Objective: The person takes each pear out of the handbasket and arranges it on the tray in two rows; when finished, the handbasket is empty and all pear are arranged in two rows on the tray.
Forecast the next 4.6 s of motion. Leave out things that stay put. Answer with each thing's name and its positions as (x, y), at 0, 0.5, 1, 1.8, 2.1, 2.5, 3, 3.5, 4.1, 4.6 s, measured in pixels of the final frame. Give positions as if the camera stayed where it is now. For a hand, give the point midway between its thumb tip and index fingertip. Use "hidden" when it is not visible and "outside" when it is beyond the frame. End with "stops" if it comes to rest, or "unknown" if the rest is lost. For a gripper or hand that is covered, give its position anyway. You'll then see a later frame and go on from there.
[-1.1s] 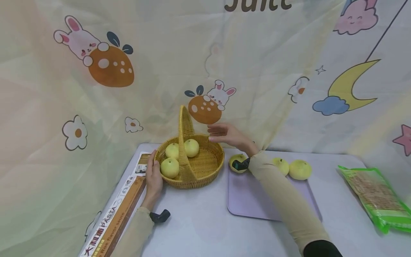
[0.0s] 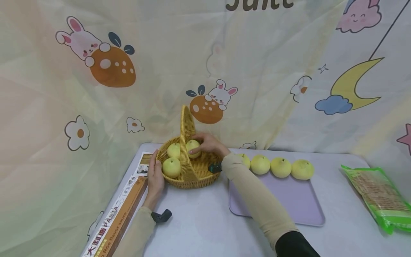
yellow pear: (193, 148) (194, 151) (198, 146) (218, 147) (227, 149) (236, 157) (242, 168) (244, 175) (243, 182) (242, 183)
right hand: (190, 145) (190, 149) (196, 144) (217, 144) (227, 146) (236, 155) (243, 166) (244, 173) (243, 181) (243, 182)

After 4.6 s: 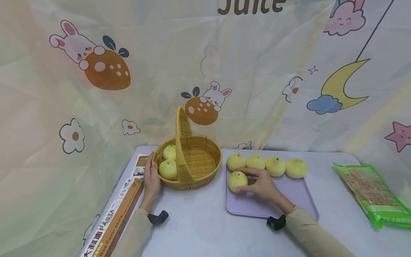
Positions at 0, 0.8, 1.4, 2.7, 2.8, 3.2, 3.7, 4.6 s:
right hand: (238, 181) (238, 181) (237, 181) (200, 144) (195, 142) (183, 143) (174, 146) (173, 152)

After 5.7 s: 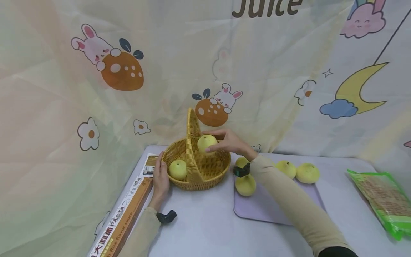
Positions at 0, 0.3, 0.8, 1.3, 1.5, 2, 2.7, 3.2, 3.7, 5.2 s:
yellow pear: (207, 144) (212, 147) (230, 150) (253, 160) (259, 167) (272, 179) (271, 187) (269, 188) (268, 187) (266, 186)
right hand: (206, 142) (212, 144) (230, 147) (253, 158) (260, 164) (273, 176) (272, 186) (271, 187) (271, 185) (225, 156)

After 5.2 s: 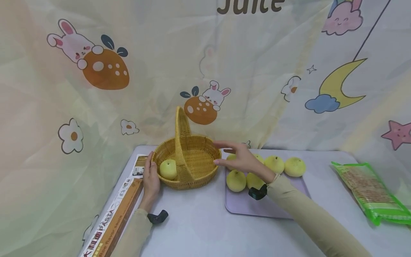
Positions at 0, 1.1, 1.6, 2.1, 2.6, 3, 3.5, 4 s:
yellow pear: (168, 169) (168, 169) (168, 169) (168, 169) (168, 169) (171, 167) (182, 154) (200, 156)
right hand: (215, 154) (180, 158) (172, 160) (168, 160) (167, 167) (170, 166) (181, 152) (198, 153)

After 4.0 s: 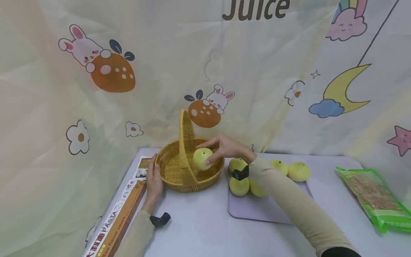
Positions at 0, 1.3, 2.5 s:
yellow pear: (203, 158) (266, 165) (284, 186)
right hand: (202, 156) (268, 161) (286, 183)

